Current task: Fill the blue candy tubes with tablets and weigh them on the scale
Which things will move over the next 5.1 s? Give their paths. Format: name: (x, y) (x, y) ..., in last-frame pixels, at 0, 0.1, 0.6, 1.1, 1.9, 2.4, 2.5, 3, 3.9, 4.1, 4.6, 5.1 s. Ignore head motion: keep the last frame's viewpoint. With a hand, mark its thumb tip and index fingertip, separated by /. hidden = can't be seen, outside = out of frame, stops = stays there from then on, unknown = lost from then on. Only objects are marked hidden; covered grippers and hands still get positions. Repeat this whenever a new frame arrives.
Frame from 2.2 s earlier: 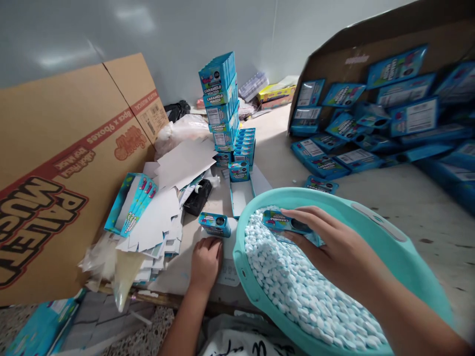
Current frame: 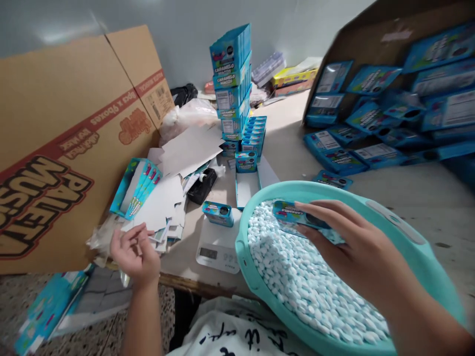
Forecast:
blue candy box: (218, 214) (218, 214) (218, 214) (218, 214) (218, 214) (218, 214) (218, 214) (245, 164) (254, 168) (247, 167) stops
blue candy box: (301, 218) (301, 218) (305, 221) (303, 222) (298, 221) (298, 220) (298, 220) (306, 217) (298, 218) (313, 214) (215, 210) (214, 210)
left hand: (145, 233)/(118, 227) (134, 236)/(110, 231) (276, 284)/(286, 275) (287, 292)/(289, 297) (311, 299)/(315, 293) (275, 251)/(273, 234) (240, 224)/(235, 201) (246, 168)/(242, 156) (257, 165)/(253, 147) (216, 174)/(212, 162) (184, 255)/(190, 246) (188, 253)/(191, 246)
right hand: (299, 223)/(291, 207) (300, 224)/(292, 207) (305, 226)/(298, 209) (302, 226)/(296, 211) (295, 223)/(290, 208) (294, 223)/(290, 207) (295, 225)/(290, 209) (307, 222)/(298, 208) (303, 221)/(292, 212) (318, 213)/(315, 203) (212, 212)/(210, 201) (261, 216)/(267, 207)

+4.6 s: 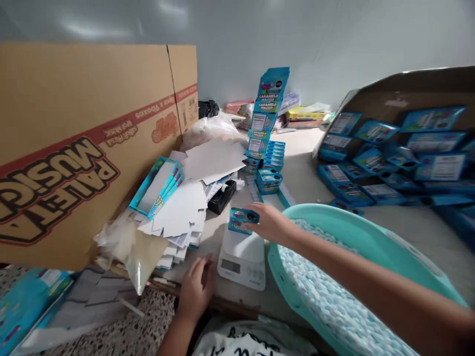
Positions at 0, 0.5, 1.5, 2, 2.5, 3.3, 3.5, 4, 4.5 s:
blue candy box: (243, 221) (242, 221) (242, 221) (242, 221) (296, 224) (273, 219) (244, 216) stops
left hand: (209, 264)/(211, 255) (211, 262)/(211, 255) (208, 240)/(204, 235) (244, 230)/(237, 206) (292, 229)/(311, 221) (279, 228)/(277, 207) (251, 223)/(240, 205) (232, 213)/(227, 196) (231, 211)/(229, 199)
right hand: (243, 223)/(239, 211) (297, 234)/(297, 226) (309, 268)/(296, 251) (303, 250)/(300, 245) (325, 214)/(310, 220) (329, 213)/(309, 223) (321, 216)/(302, 226) (299, 227)/(290, 234) (292, 239)/(289, 239)

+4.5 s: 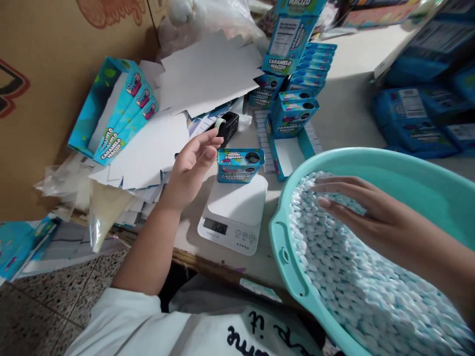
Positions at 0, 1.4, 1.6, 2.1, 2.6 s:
left hand: (215, 148)/(219, 132) (219, 146)/(225, 140) (209, 137)/(214, 137) (199, 132)/(210, 137) (199, 135)/(212, 139)
right hand: (316, 197)/(307, 197) (310, 213)/(308, 215) (310, 214)/(306, 211) (309, 213)/(310, 216) (306, 214)/(299, 223)

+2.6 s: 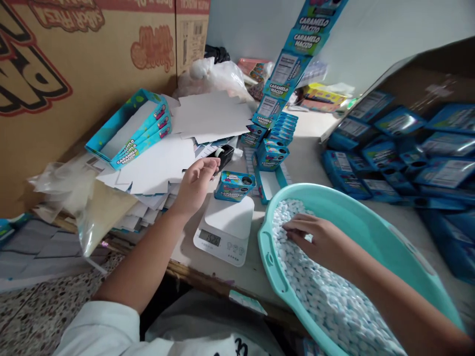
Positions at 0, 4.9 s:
right hand: (285, 228)/(279, 237) (373, 197)/(367, 199)

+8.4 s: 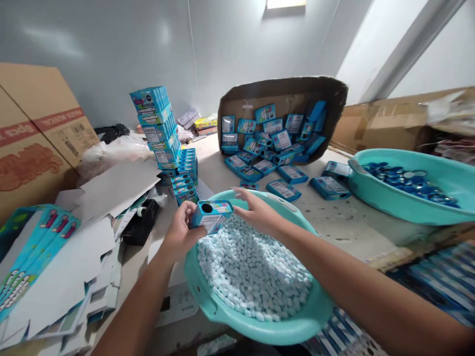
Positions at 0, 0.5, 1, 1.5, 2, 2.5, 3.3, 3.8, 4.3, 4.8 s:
blue candy box: (212, 216) (214, 220) (225, 218) (210, 213) (219, 211) (225, 215) (218, 212) (238, 229) (234, 228) (223, 219)
handful of white tablets: hidden hidden hidden hidden hidden hidden (249, 207) (251, 204) (237, 210) (223, 209)
left hand: (205, 229)/(201, 212) (216, 226)/(211, 216) (220, 226)/(217, 210) (215, 220)/(208, 208) (216, 223)/(213, 207) (217, 225)/(218, 215) (218, 221)/(213, 205) (229, 240)/(235, 223) (231, 239)/(235, 228) (224, 227)/(223, 215)
right hand: (225, 208)/(228, 190) (219, 240)/(216, 235) (220, 236)/(212, 240) (237, 224)/(234, 223) (223, 235)/(219, 235) unknown

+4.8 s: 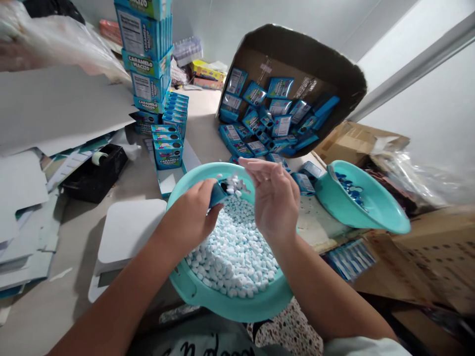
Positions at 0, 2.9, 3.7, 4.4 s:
blue candy box: (218, 193) (212, 183) (215, 194) (220, 200)
left hand: (217, 203)/(218, 188) (211, 193)/(209, 174) (214, 200)/(222, 174) (212, 205)/(225, 187)

